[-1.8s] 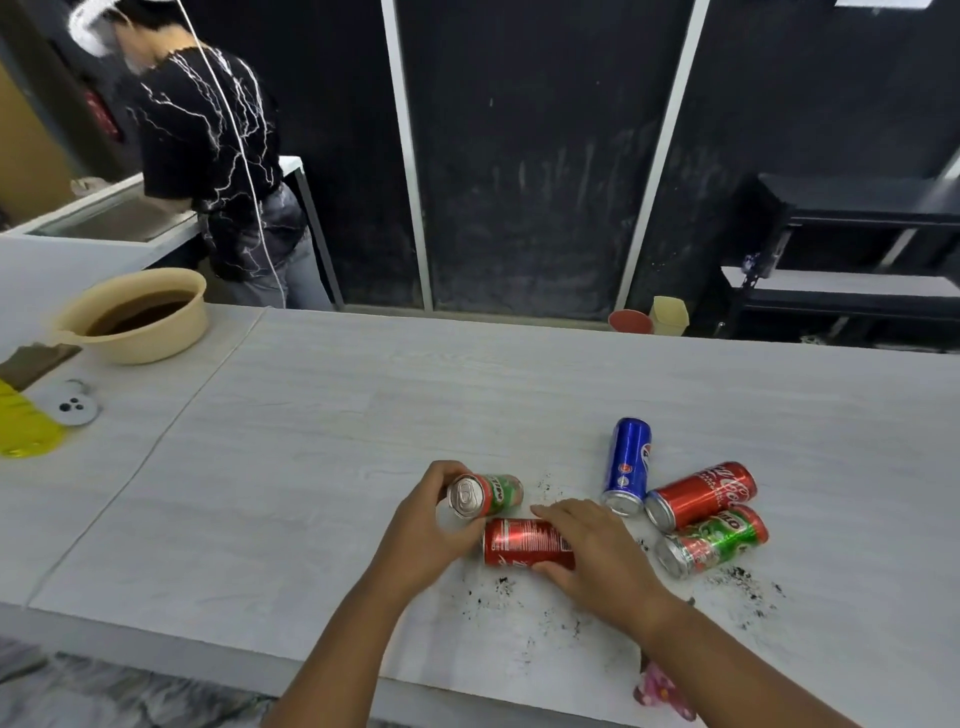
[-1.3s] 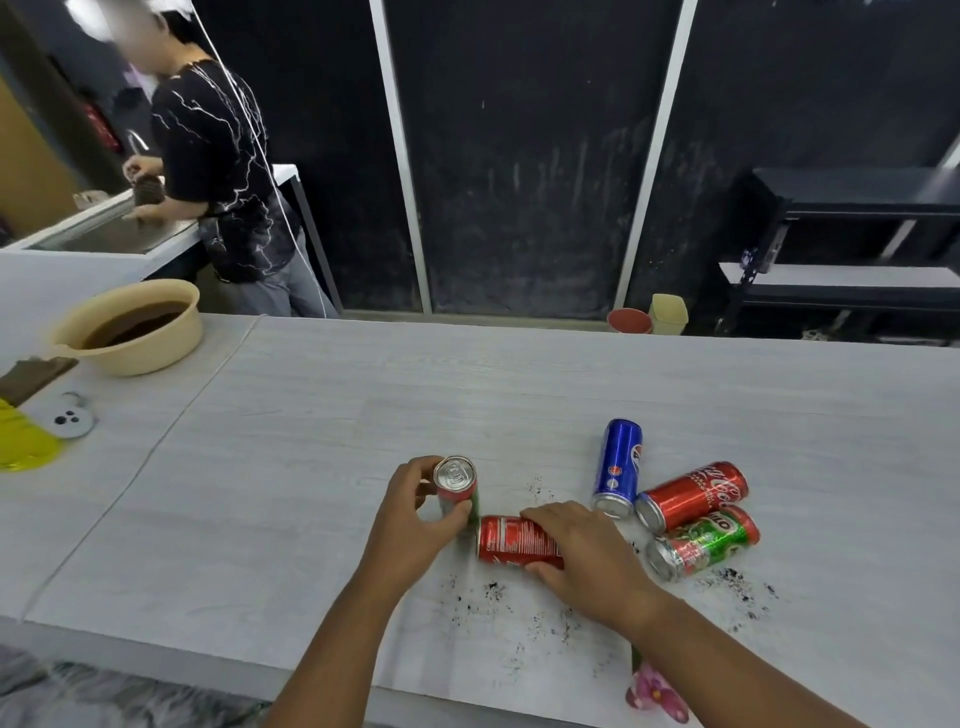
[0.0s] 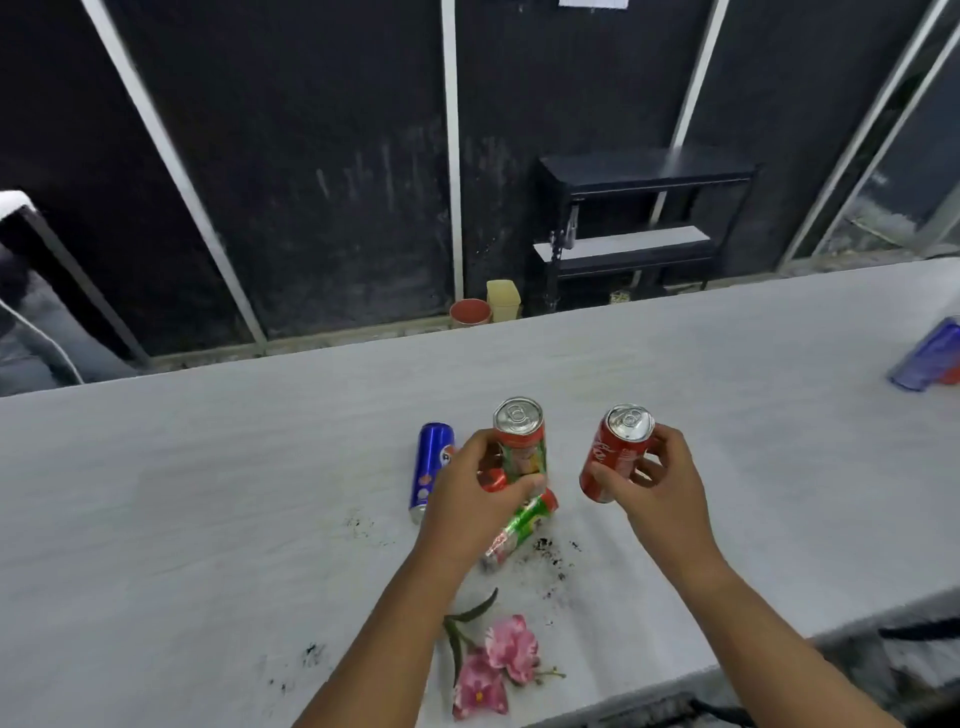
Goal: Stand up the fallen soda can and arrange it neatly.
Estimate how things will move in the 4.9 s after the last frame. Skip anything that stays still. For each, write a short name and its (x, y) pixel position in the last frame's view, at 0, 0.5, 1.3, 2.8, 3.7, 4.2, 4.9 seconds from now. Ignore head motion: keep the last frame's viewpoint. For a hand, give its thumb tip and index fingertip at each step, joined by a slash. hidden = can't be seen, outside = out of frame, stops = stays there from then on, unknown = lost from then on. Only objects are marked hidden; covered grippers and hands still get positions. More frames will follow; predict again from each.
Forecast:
green and red Milo can: (521, 440) (666, 444) stops
red Coca-Cola can: (615, 453) (729, 439) stops
red Coca-Cola can: (492, 480) (492, 480) (492, 480) (520, 456) (511, 475) (646, 492) (716, 499)
green and red Milo can: (521, 528) (521, 528) hidden (563, 471) (578, 462) (753, 487) (772, 488)
left hand: (547, 479)/(517, 436) (680, 477)/(655, 448) (557, 462)/(551, 425) (525, 456)/(500, 414) (535, 499)/(500, 442) (668, 529)/(640, 472) (733, 536)/(713, 479)
right hand: (593, 473)/(632, 428) (709, 453)/(744, 421) (652, 514)/(666, 491) (572, 464)/(584, 457) (557, 494)/(591, 447) (717, 511)/(764, 481) (736, 513)/(776, 484)

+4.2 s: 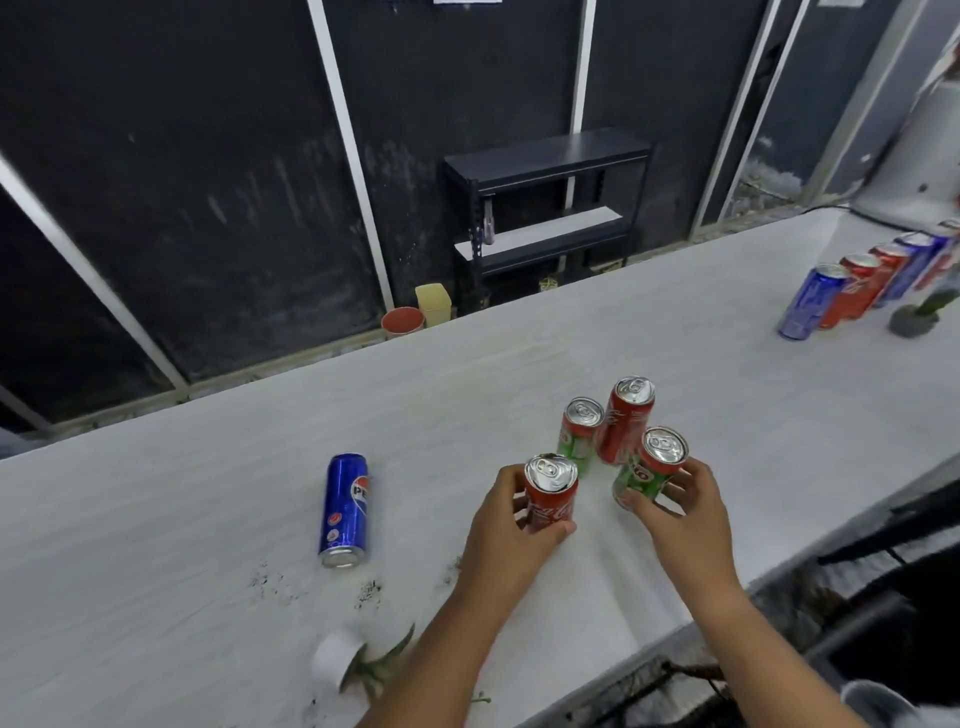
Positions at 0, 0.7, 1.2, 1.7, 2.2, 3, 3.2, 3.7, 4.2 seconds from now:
red Coca-Cola can: (549, 492) (618, 485) stops
green and red Milo can: (650, 467) (669, 464) stops
blue Pepsi can: (345, 510) (345, 510) (345, 510) (345, 510) (340, 494) (473, 532) (530, 550) (629, 560) (716, 525)
left hand: (574, 526)/(540, 473) (639, 519)/(612, 466) (495, 523)/(472, 469) (365, 524)/(308, 513) (368, 501)/(341, 505) (486, 550)/(461, 506) (540, 574)/(515, 517) (620, 623)/(589, 527) (593, 622)/(579, 568)
right hand: (621, 497)/(660, 459) (642, 494)/(674, 458) (643, 561)/(664, 533) (545, 603)/(556, 570) (545, 606)/(555, 575) (546, 596)/(554, 568) (556, 577)/(557, 536) (618, 576)/(641, 537) (696, 542)/(734, 511)

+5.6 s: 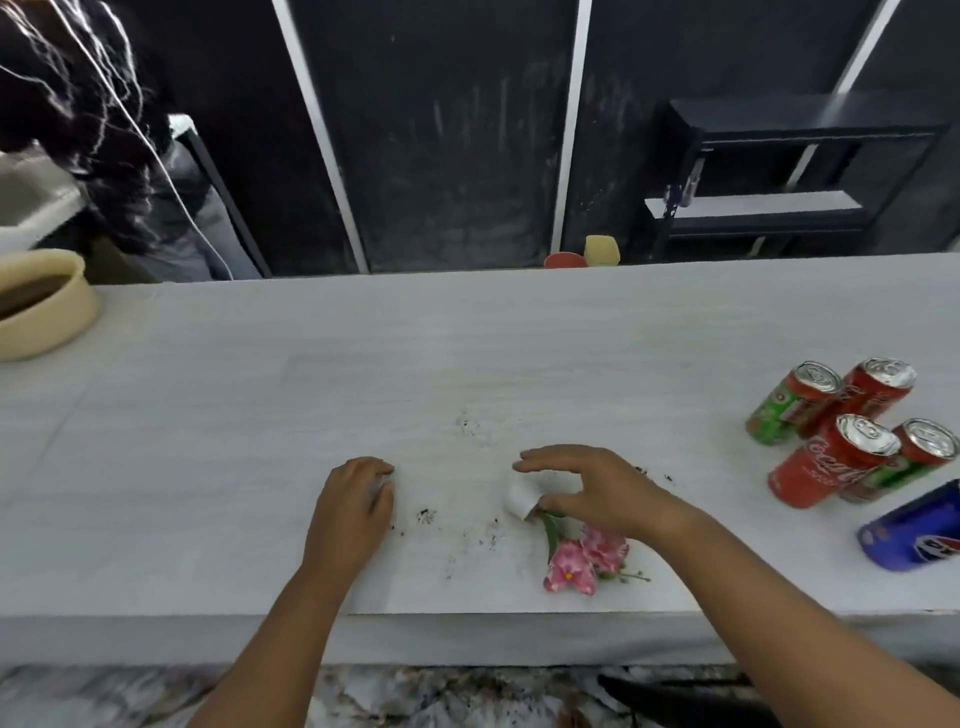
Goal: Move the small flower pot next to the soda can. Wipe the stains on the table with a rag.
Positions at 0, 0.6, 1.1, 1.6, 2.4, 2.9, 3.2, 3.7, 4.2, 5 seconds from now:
small white pot with pink flower: (558, 530) (510, 494) (509, 465) (610, 393) (703, 382) stops
left hand: (384, 486)/(389, 473) (382, 489)/(388, 474) (382, 489)/(389, 473) (380, 489)/(387, 475) (374, 490)/(388, 473) (382, 495)/(391, 480) (468, 518)/(473, 497) (639, 597)/(649, 575) outside outside
right hand: (540, 504)/(517, 469) (525, 474)/(526, 457) (530, 478)/(529, 461) (615, 427)/(626, 406) (680, 403)/(708, 391) (703, 510)/(701, 478) (673, 558)/(689, 532) (735, 671)/(761, 637) outside outside

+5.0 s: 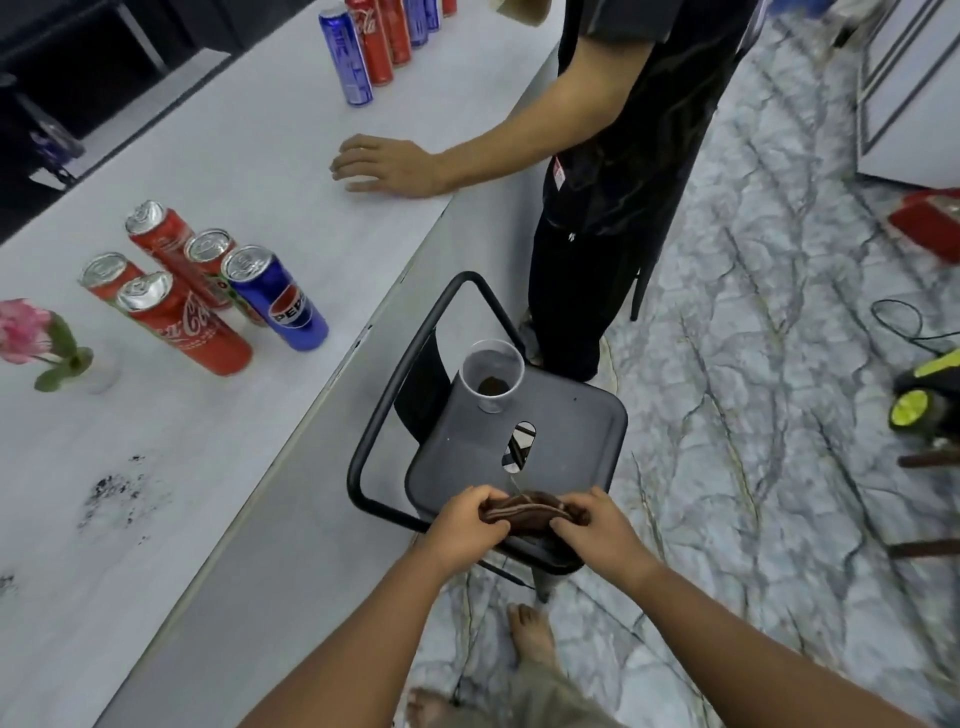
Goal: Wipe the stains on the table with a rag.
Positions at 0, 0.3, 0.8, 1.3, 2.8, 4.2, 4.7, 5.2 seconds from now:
folded brown rag: (531, 512) (520, 504) (352, 540) (53, 711) outside outside outside outside
left hand: (503, 525)/(507, 507) (500, 514)/(500, 500) (335, 550)/(341, 533) outside/(49, 719) outside outside outside outside
right hand: (554, 523)/(549, 511) (554, 502)/(541, 494) (400, 509)/(386, 505) (122, 647)/(113, 634) outside outside outside outside

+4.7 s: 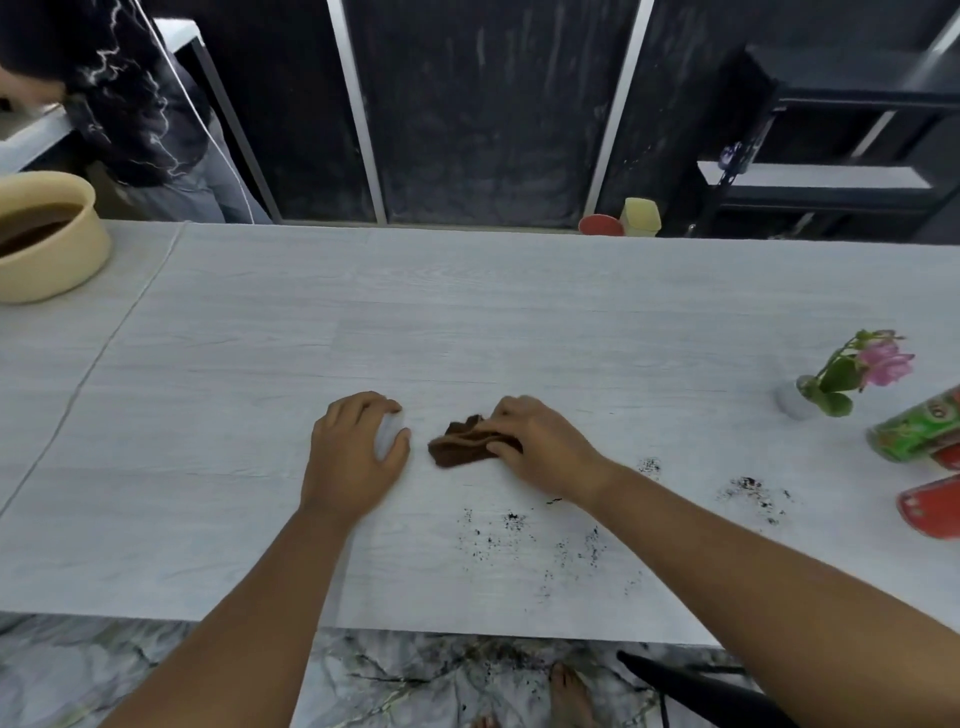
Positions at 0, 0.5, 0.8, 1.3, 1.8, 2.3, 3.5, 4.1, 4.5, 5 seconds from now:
folded brown rag: (474, 441) (618, 354) (603, 408) (694, 434) (662, 496) (827, 498) (797, 523) (748, 550) (917, 568) (776, 528)
left hand: (401, 434)/(396, 413) (401, 432)/(397, 413) (402, 433)/(396, 413) (400, 438)/(393, 417) (403, 490)/(397, 460) stops
right hand: (494, 444)/(476, 427) (635, 355)/(623, 341) (625, 420)/(611, 402) (714, 445)/(706, 424) (684, 502)/(671, 477) (837, 525)/(839, 515) (809, 527)/(812, 514) (761, 556)/(764, 539) (926, 601)/(924, 594) (790, 535)/(792, 516)

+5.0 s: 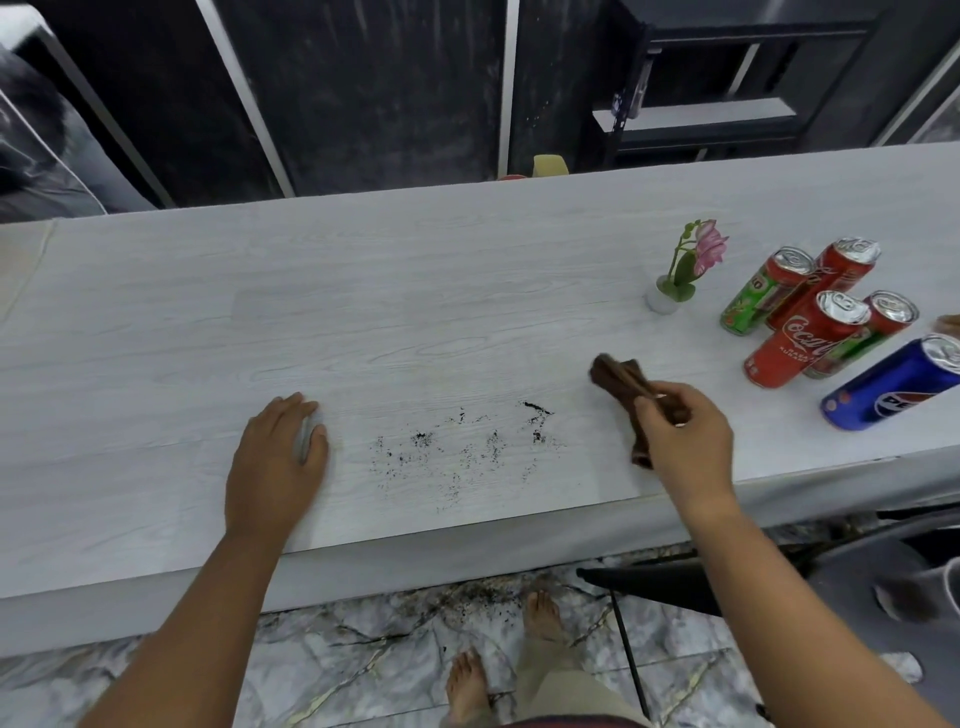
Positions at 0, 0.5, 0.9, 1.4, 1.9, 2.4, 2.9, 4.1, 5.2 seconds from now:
folded brown rag: (636, 398) (525, 414) (586, 387) (461, 356) (357, 427) (320, 406) (370, 399) (342, 452) (541, 402)
left hand: (315, 434)/(308, 406) (303, 453)/(294, 422) (303, 452)/(294, 422) (301, 451)/(290, 420) (280, 452)/(266, 427) (275, 456)/(263, 428) (275, 457)/(264, 430) (264, 459)/(243, 436) (296, 456)/(260, 434)
right hand: (646, 401)/(647, 385) (533, 431)/(530, 409) (598, 401)/(596, 381) (481, 365)/(471, 343) (383, 423)/(358, 414) (341, 396)/(317, 393) (393, 391)/(366, 385) (368, 443)/(343, 446) (551, 406)/(540, 389)

